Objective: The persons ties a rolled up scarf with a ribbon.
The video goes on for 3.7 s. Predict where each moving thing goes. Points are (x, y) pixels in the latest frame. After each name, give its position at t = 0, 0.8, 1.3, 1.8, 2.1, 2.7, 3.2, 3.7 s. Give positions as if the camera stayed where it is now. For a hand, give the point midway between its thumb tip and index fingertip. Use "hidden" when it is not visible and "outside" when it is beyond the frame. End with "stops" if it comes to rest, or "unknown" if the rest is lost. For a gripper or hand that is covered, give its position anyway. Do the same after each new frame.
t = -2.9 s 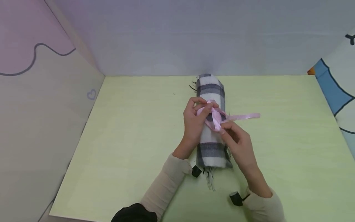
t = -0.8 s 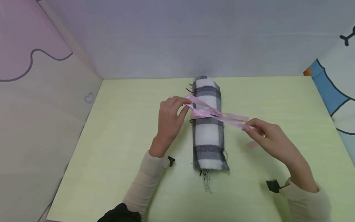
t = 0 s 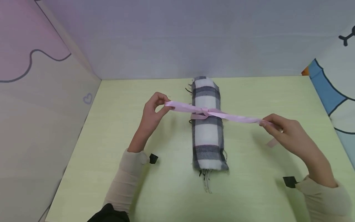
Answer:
left hand: (169, 104) (150, 111) (138, 110) (135, 108) (131, 108) (124, 110) (117, 113) (115, 113)
right hand: (260, 126) (277, 121) (280, 119) (280, 118) (282, 118) (287, 119) (289, 118) (291, 119)

